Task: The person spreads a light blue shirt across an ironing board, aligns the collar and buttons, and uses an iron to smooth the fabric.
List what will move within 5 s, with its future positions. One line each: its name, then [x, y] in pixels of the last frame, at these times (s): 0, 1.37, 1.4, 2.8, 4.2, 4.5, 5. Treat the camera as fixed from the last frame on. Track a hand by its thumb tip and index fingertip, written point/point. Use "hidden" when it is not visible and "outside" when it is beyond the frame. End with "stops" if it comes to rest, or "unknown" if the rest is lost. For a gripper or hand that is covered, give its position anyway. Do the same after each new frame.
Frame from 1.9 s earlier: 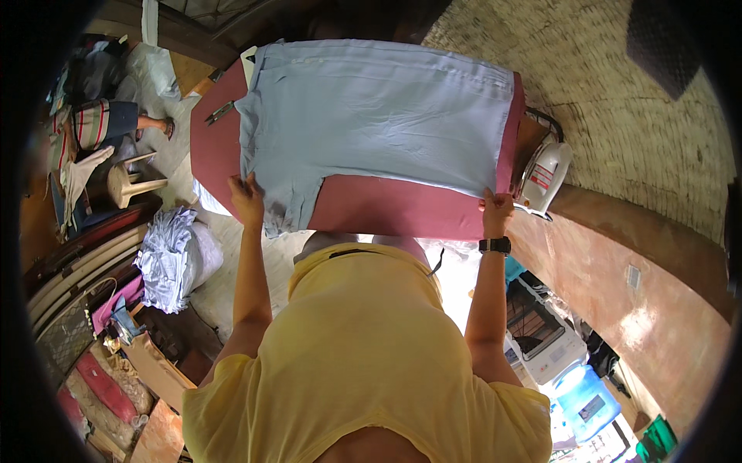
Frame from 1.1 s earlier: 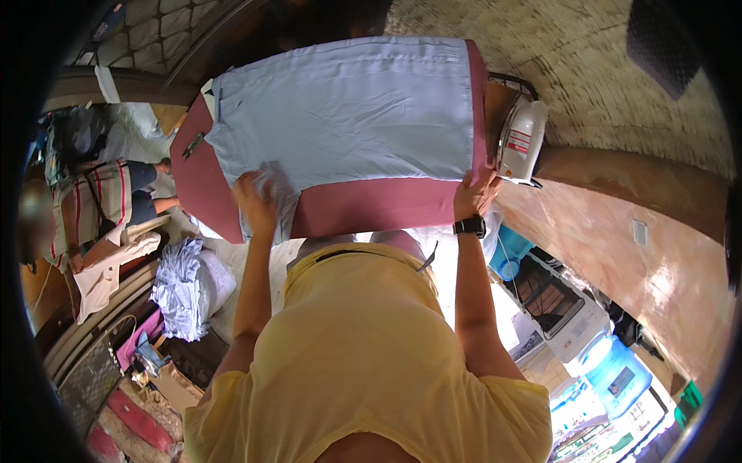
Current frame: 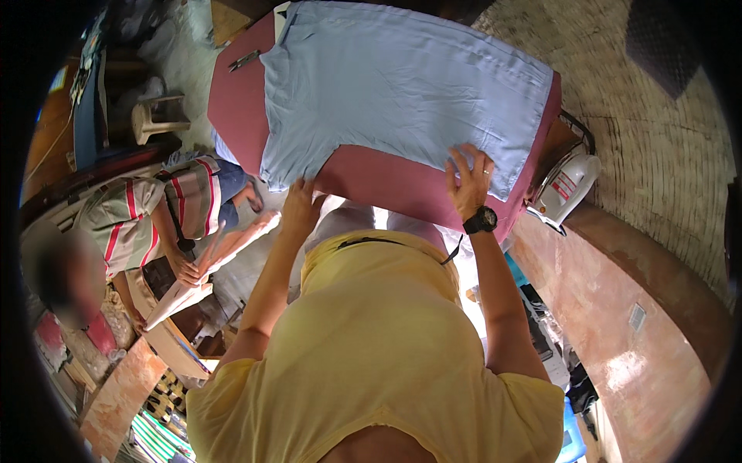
white clothes iron: [565, 189] [565, 189] [565, 189] [565, 189] [519, 180] [526, 164] [518, 136]
left hand: [324, 193]/[315, 179] [362, 189]/[358, 189] [356, 198]/[352, 199] [446, 193]/[459, 175] [433, 182]/[452, 165] [432, 182]/[449, 164] [422, 188]/[439, 171]
right hand: [450, 165]/[452, 151] [401, 160]/[400, 150] [401, 161]/[400, 150] [481, 190]/[486, 190] [531, 161]/[531, 168] [538, 140]/[539, 152] [532, 113]/[531, 122]

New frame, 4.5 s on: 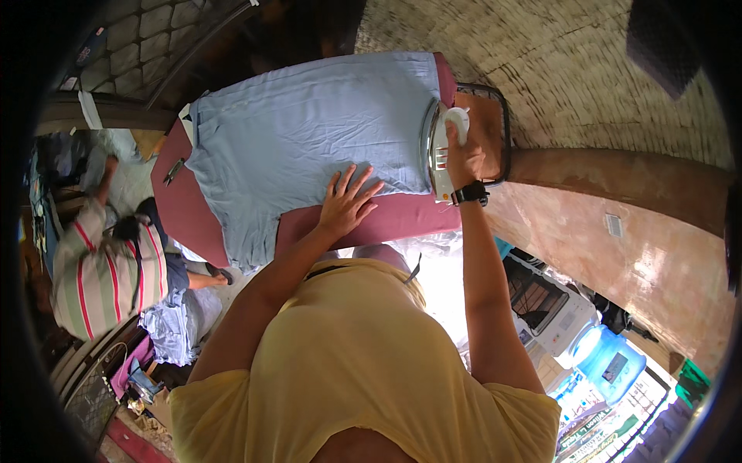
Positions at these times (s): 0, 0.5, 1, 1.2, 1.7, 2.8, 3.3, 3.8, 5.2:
light blue shirt: [307, 137] [307, 137] [307, 137] [307, 137] [295, 138] [262, 152] [256, 156] [261, 157] [248, 161]
white clothes iron: [446, 150] [428, 129] [373, 161] [372, 175] [303, 196] [290, 184] [251, 161] [234, 157] [202, 161]
small metal thread snips: [174, 171] [174, 171] [174, 171] [174, 171] [174, 171] [163, 177] [163, 188] stops
left hand: [375, 205]/[381, 183] [369, 215]/[375, 194] [318, 219]/[320, 200] [277, 221]/[276, 204] [268, 232]/[269, 223] [174, 167]/[165, 173] [203, 148]/[199, 142] [203, 154]/[197, 152] [219, 196]/[218, 202]
right hand: [448, 124]/[456, 133] [429, 104]/[435, 111] [356, 150]/[372, 154] [354, 170]/[373, 171] [285, 218]/[303, 191] [276, 193]/[300, 178] [234, 162]/[259, 149] [218, 163]/[241, 146] [188, 173]/[208, 148]

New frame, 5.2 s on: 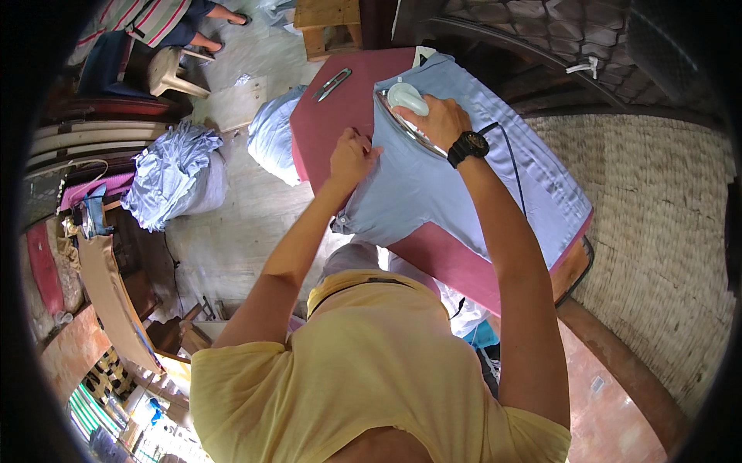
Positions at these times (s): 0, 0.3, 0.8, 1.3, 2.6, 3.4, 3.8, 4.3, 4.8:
light blue shirt: [454, 164] [453, 165] [453, 165] [453, 165] [455, 164] [464, 167] [469, 172] [475, 173] [480, 176]
white clothes iron: [415, 117] [405, 114] [387, 119] [449, 178] [434, 144] [428, 156] [559, 271] [532, 213] [467, 149]
left hand: [376, 148]/[366, 150] [373, 156]/[363, 160] [374, 155]/[362, 160] [372, 155]/[359, 160] [382, 93]/[388, 83] [375, 120]/[360, 110] [379, 115]/[365, 106] [378, 114]/[382, 93] [380, 111]/[384, 90]
right hand: [397, 113]/[422, 109] [387, 118]/[410, 109] [372, 122]/[395, 112] [438, 181]/[451, 168] [422, 131]/[437, 131] [426, 140]/[441, 151] [584, 258]/[575, 257] [549, 208]/[542, 214] [478, 137]/[476, 145]

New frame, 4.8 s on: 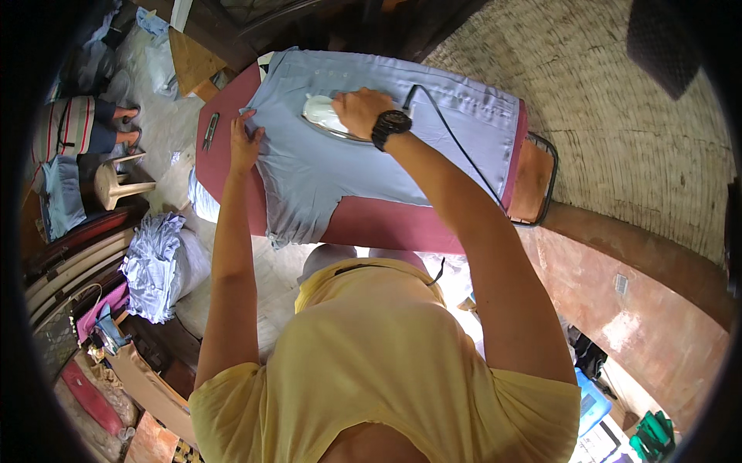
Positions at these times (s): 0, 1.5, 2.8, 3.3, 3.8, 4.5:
white clothes iron: [339, 117] [350, 151] [467, 180] [482, 197] [477, 190] [494, 184]
left hand: [262, 129]/[254, 110] [265, 155]/[264, 144] [341, 203]/[346, 188] [327, 209]/[347, 198] [408, 218]/[417, 202] [438, 226]/[450, 210]
right hand: [339, 100]/[349, 108] [357, 138]/[364, 145] [472, 158]/[474, 170] [482, 180]/[486, 186] [476, 176]/[483, 180] [500, 166]/[503, 177]

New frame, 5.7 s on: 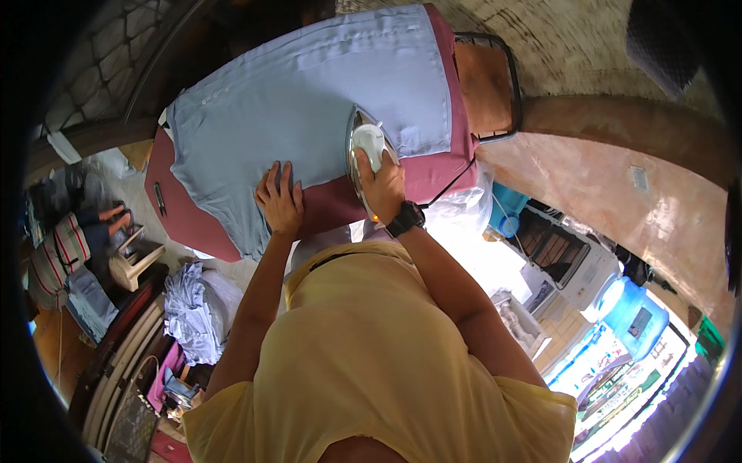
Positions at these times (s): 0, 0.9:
white clothes iron: [372, 160] [369, 137]
right hand: [358, 152]/[373, 155] [350, 124]/[374, 126]

